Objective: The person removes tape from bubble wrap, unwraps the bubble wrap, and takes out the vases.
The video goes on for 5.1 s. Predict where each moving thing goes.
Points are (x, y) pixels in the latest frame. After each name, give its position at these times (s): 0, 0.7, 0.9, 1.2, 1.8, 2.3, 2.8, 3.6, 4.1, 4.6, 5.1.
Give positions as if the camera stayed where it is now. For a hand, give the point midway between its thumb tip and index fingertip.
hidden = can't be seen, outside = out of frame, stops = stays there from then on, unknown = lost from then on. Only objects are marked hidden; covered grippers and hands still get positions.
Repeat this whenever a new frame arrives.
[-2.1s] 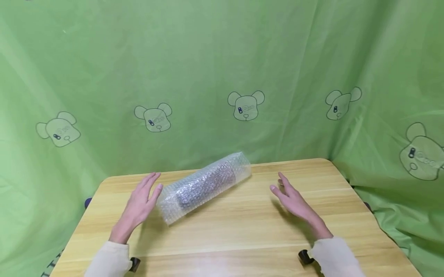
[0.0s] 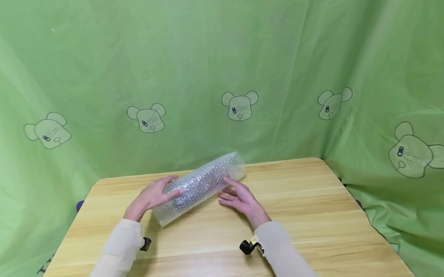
clear bubble wrap sheet: (198, 189) (198, 189) (200, 190) (201, 193) (208, 198) (214, 202) (212, 205) (212, 206) (215, 206) (217, 206) (223, 207)
ribbed tinted glass vase: (201, 189) (201, 188) (202, 189) (204, 192) (210, 197) (215, 200) (212, 202) (213, 204) (216, 204) (218, 204) (223, 204)
left hand: (192, 182) (194, 184) (195, 186) (198, 188) (205, 197) (214, 204) (217, 212) (211, 207) (214, 206) (219, 205) (225, 204)
right hand: (239, 179) (231, 179) (232, 179) (233, 179) (237, 177) (237, 177) (231, 177) (237, 175) (234, 171) (234, 179) (242, 184)

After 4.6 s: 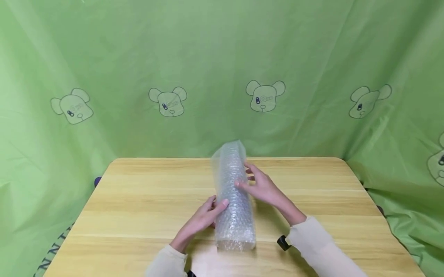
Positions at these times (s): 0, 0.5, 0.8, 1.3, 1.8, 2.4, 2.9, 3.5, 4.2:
clear bubble wrap sheet: (233, 197) (239, 198) (242, 198) (241, 198) (236, 198) (223, 197) (223, 197) (230, 197) (237, 197)
ribbed tinted glass vase: (234, 195) (239, 196) (241, 196) (241, 196) (236, 195) (224, 195) (223, 195) (229, 195) (235, 194)
left hand: (234, 196) (240, 196) (242, 197) (244, 197) (238, 198) (227, 196) (226, 195) (236, 194) (244, 193)
right hand: (251, 171) (259, 177) (262, 178) (262, 179) (258, 179) (246, 180) (246, 182) (255, 184) (262, 189)

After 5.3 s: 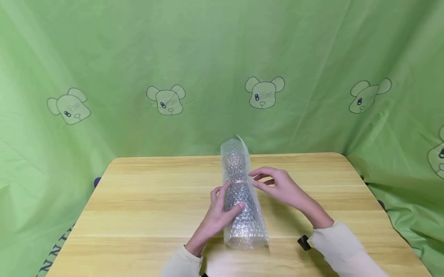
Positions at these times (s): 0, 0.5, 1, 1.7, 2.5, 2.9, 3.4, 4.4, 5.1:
clear bubble wrap sheet: (241, 195) (242, 195) (243, 195) (242, 194) (241, 194) (242, 194) (247, 195) (252, 198) (252, 197)
small strip of clear tape: (241, 182) (240, 181) (239, 182) (241, 180) (248, 180) (253, 183) (267, 184) (291, 196) (292, 194)
right hand: (261, 178) (249, 180) (248, 183) (251, 180) (258, 180) (265, 183) (279, 183) (302, 195) (306, 190)

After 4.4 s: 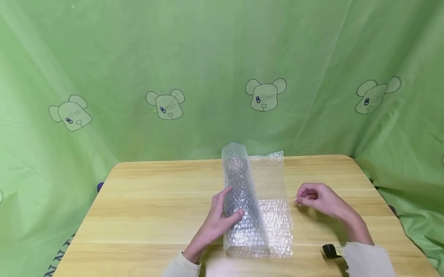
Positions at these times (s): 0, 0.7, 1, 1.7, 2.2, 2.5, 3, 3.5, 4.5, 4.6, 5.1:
right hand: (307, 200) (311, 195) (318, 179) (280, 194) (273, 206) (274, 211) stops

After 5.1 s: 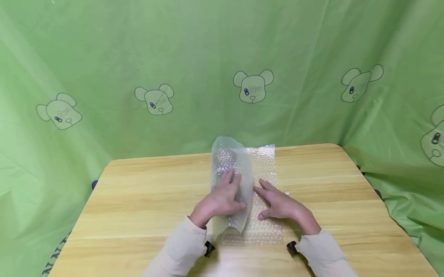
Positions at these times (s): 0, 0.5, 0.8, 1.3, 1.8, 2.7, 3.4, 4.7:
clear bubble wrap sheet: (243, 192) (242, 192) (240, 192) (233, 192) (229, 194) (217, 195) (213, 194) (213, 195)
left hand: (252, 187) (243, 181) (234, 181) (207, 183) (193, 190) (162, 188) (170, 186) (201, 195)

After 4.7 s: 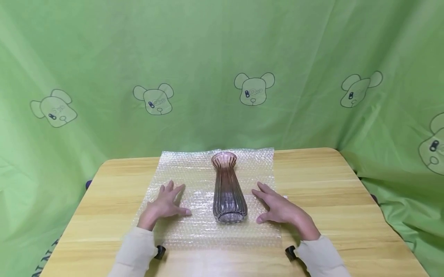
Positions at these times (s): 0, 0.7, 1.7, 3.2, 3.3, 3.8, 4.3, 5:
clear bubble wrap sheet: (211, 197) (211, 197) (211, 197) (214, 202) (215, 203) (218, 210) (219, 213) (220, 215)
ribbed tinted glass vase: (228, 189) (228, 189) (228, 189) (210, 162) (207, 155) (209, 138) (213, 133) (218, 138)
small strip of clear tape: (285, 198) (285, 198) (285, 198) (290, 201) (291, 202) (296, 210) (297, 213) (298, 216)
left hand: (198, 197) (201, 197) (237, 175) (218, 152) (215, 147) (217, 133) (224, 130) (229, 136)
right hand: (265, 203) (265, 203) (265, 203) (269, 208) (270, 209) (274, 217) (275, 222) (275, 224)

